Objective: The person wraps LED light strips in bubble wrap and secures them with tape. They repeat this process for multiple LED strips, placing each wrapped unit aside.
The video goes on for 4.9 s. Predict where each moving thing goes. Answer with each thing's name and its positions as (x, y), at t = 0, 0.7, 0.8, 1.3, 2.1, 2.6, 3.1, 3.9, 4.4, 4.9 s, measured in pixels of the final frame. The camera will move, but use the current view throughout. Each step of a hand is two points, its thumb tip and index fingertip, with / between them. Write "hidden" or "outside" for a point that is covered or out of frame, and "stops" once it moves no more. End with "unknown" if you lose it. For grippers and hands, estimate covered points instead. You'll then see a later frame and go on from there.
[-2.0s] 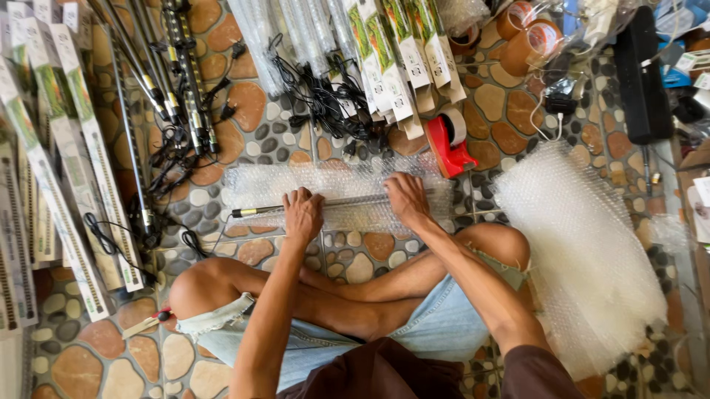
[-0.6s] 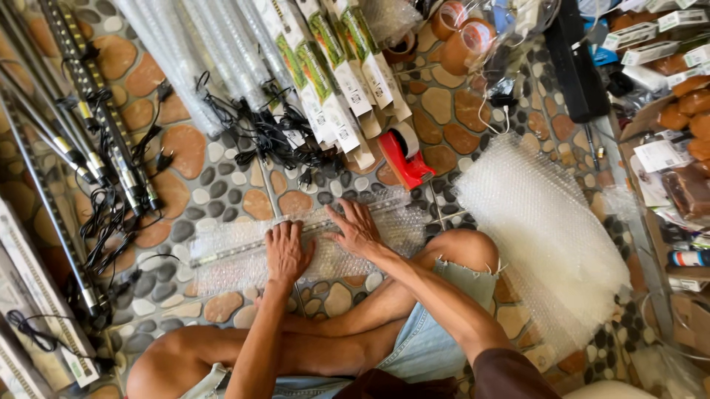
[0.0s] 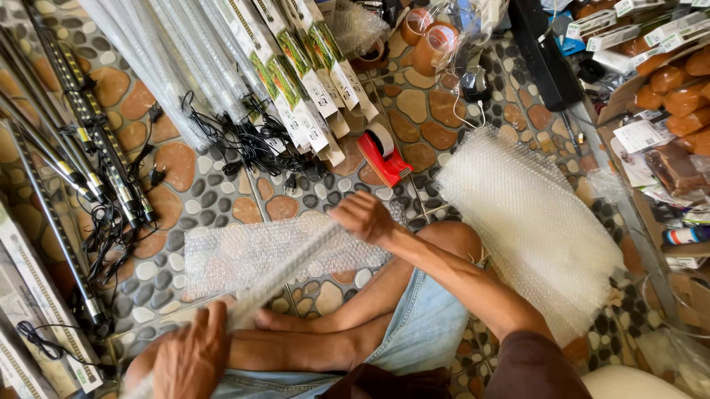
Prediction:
LED light tube with black cord: (261, 295) (310, 311) (312, 308) (323, 314) (315, 309) (315, 302) (309, 301) (188, 221) (205, 237) (212, 265)
bubble wrap sheet: (261, 295) (311, 305) (312, 304) (324, 309) (316, 304) (315, 298) (309, 298) (188, 221) (205, 237) (212, 265)
left hand: (229, 324)/(218, 320) (322, 320)/(322, 315) (322, 320)/(319, 319) (333, 329)/(327, 323) (329, 319)/(321, 319) (327, 308)/(329, 301) (328, 320)/(323, 310) (219, 222)/(211, 230) (235, 237)/(228, 241) (219, 261)/(239, 254)
right hand: (327, 215)/(335, 216) (410, 172)/(408, 168) (407, 174)/(410, 178) (343, 227)/(353, 224) (383, 172)/(389, 164) (402, 185)/(402, 186) (308, 278)/(314, 257) (394, 180)/(402, 179) (278, 327)/(286, 317) (275, 363)/(300, 346)

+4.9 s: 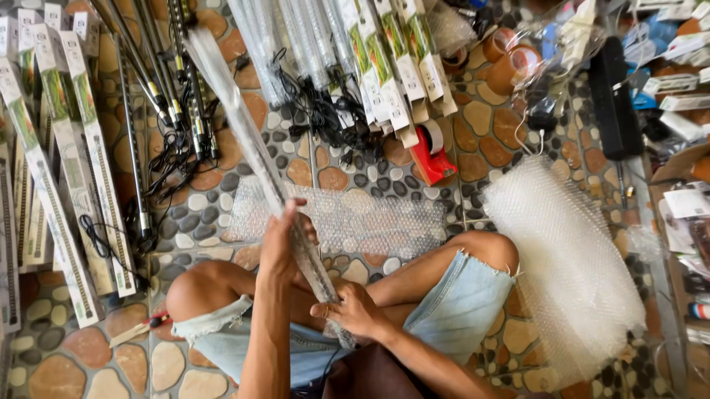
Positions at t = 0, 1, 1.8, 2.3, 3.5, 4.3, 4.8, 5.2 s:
LED light tube with black cord: (132, 144) (132, 144) (135, 132) (327, 230) (336, 222) stops
bubble wrap sheet: (341, 221) (332, 221) (328, 211) (328, 211) (328, 211) (328, 211) (333, 211) (335, 210)
left hand: (293, 201)/(305, 203) (268, 212)/(247, 205) (111, 202)/(99, 199) (272, 244)/(271, 233) (205, 220)/(207, 225) (323, 229)/(327, 220) (340, 242)/(329, 221) (330, 215)/(324, 208)
right hand: (311, 311)/(333, 304) (331, 193)/(336, 182) (343, 227)/(350, 205) (367, 235)/(366, 222) (375, 228)/(377, 218) (370, 227)/(373, 218) (376, 226)/(378, 225) (376, 226)/(383, 218)

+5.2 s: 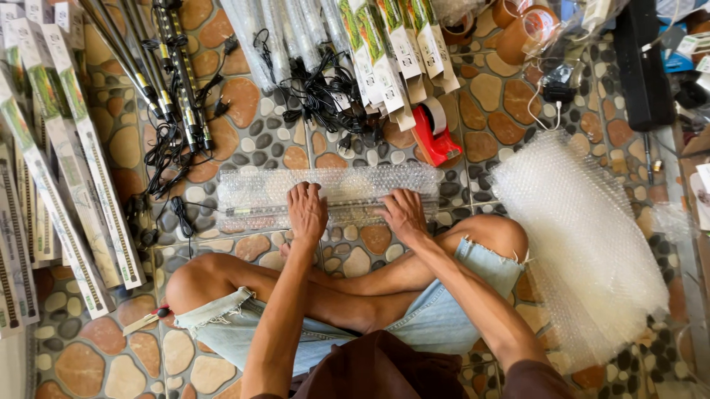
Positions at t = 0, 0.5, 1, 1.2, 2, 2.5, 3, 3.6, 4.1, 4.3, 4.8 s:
LED light tube with black cord: (331, 205) (327, 212) (328, 200) (329, 193) (316, 285) (331, 269) (338, 271) (320, 264) (328, 245) (336, 241) (345, 237)
bubble wrap sheet: (330, 195) (325, 204) (328, 196) (329, 191) (319, 281) (334, 264) (340, 266) (322, 259) (329, 243) (337, 239) (346, 235)
left hand: (325, 200)/(319, 193) (337, 211)/(317, 210) (336, 194)/(323, 190) (333, 202)/(326, 190) (325, 301)/(325, 281) (345, 275)/(336, 279) (342, 280)/(336, 273) (331, 274)/(325, 274) (336, 262)/(332, 261) (346, 258)/(342, 258) (358, 271)/(355, 263)
right hand: (374, 210)/(381, 202) (374, 217)/(387, 206) (350, 216)/(358, 190) (357, 197)/(356, 174) (447, 145)/(452, 136) (462, 155)/(460, 150) (378, 182)/(385, 183) (449, 146)/(454, 137) (453, 162)/(458, 167) (457, 176)/(460, 179) (345, 229)/(352, 205)

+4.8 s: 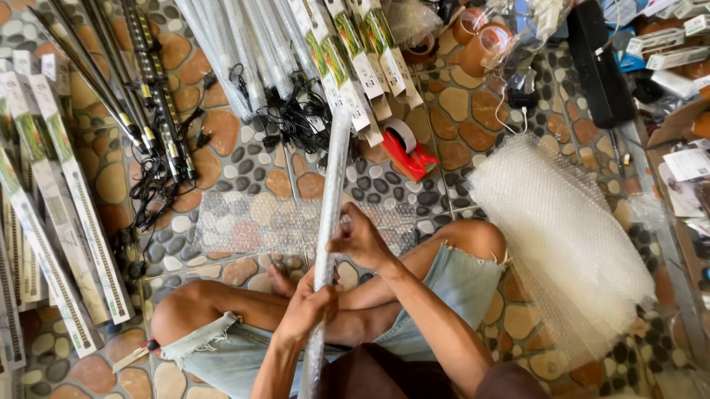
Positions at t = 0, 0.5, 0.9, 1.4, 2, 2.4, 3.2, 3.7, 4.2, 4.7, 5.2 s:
LED light tube with black cord: (325, 255) (233, 184) (244, 181) (239, 198) (234, 131) (232, 12) hidden hidden hidden hidden hidden
LED light tube with black cord: hidden hidden hidden hidden hidden hidden (108, 32) (159, 190) (291, 272) (312, 229) (305, 228)
bubble wrap sheet: (325, 253) (233, 184) (244, 181) (239, 198) (234, 131) (232, 12) hidden hidden hidden hidden hidden
bubble wrap sheet: (307, 225) (307, 225) (307, 225) (307, 225) (307, 225) (307, 223) (295, 217) stops
left hand: (340, 287)/(337, 280) (265, 209)/(262, 213) (271, 198)/(268, 200) (264, 206)/(259, 203) (254, 211)/(264, 197) (252, 234)/(240, 221) (144, 98)/(143, 104) (58, 304)/(72, 294) (89, 354)/(90, 337) (160, 240)/(162, 243) (259, 230)/(263, 216)
right hand: (322, 247)/(330, 224) (409, 176)/(418, 160) (417, 175)/(420, 179) (291, 287)/(301, 277) (297, 266)/(294, 263) (258, 79)/(277, 53) (308, 236)/(314, 207) (252, 163)/(251, 123) (351, 258)/(370, 241) (345, 236)/(348, 226) (333, 236)/(339, 225)

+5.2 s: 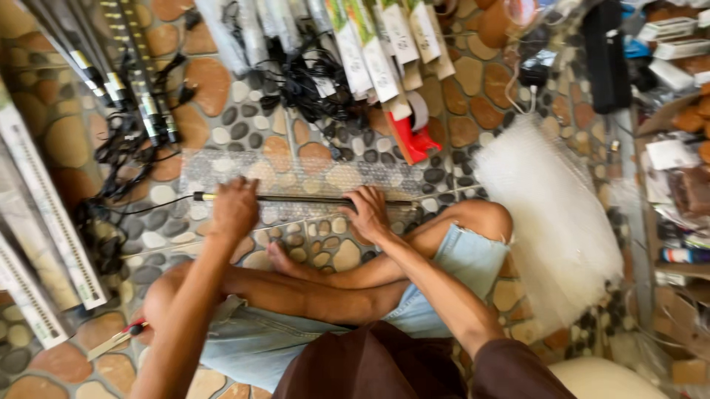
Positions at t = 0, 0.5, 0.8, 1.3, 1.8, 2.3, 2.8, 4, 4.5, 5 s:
LED light tube with black cord: (305, 199) (301, 199) (302, 201) (301, 189) (302, 202) (305, 195) (296, 192) (326, 273) (346, 281) (316, 269)
bubble wrap sheet: (300, 188) (300, 188) (298, 193) (302, 181) (302, 197) (306, 193) (297, 191) (334, 271) (355, 280) (322, 268)
left hand: (252, 199)/(256, 184) (304, 221)/(297, 197) (304, 226)/(296, 200) (300, 191)/(292, 187) (320, 208)/(295, 205) (316, 192)/(295, 186) (297, 203)/(294, 184) (332, 288)/(322, 285) (357, 306)/(352, 296) (329, 282)/(319, 287)
right hand: (336, 209)/(341, 197) (336, 221)/(332, 213) (340, 219)/(337, 211) (365, 209)/(366, 201) (370, 208)/(383, 198) (341, 222)/(350, 189) (341, 200)/(337, 178) (434, 166)/(435, 166) (380, 174)/(388, 163) (406, 159)/(420, 151)

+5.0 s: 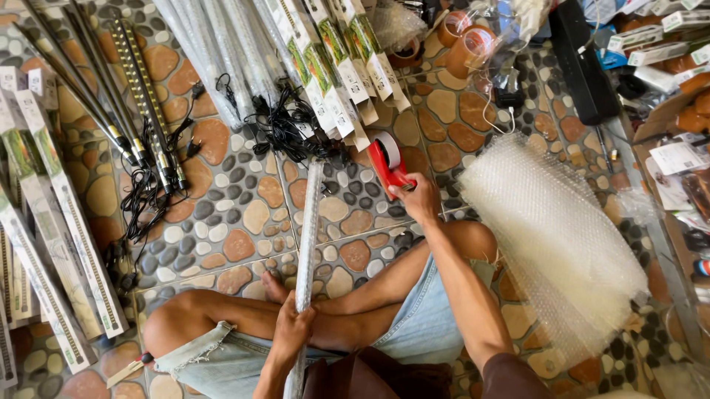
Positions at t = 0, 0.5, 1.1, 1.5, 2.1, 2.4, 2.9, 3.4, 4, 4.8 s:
LED light tube with black cord: (303, 294) (302, 284) (310, 283) (233, 242) (223, 211) (220, 229) (241, 127) hidden hidden hidden
bubble wrap sheet: (303, 290) (302, 282) (310, 281) (233, 242) (223, 211) (220, 229) (241, 127) hidden hidden hidden
stack of bubble wrap sheets: (555, 244) (555, 244) (555, 244) (555, 244) (555, 244) (555, 244) (555, 244) (555, 244) (555, 244) (542, 230)
left hand: (316, 306)/(305, 310) (311, 297)/(302, 296) (329, 308)/(326, 297) (259, 247)/(256, 252) (245, 214)/(244, 228) (246, 231)/(253, 238) (255, 227)/(244, 217) (275, 238)/(268, 232) (262, 248)/(257, 242) (318, 248)/(318, 243)
right hand: (391, 188)/(405, 179) (406, 199)/(413, 202) (315, 253)/(317, 237) (402, 185)/(406, 180) (331, 254)/(334, 245) (267, 325)/(278, 299) (280, 248)/(295, 255) (336, 152)/(339, 143) (521, 217)/(529, 208) (539, 208)/(543, 207)

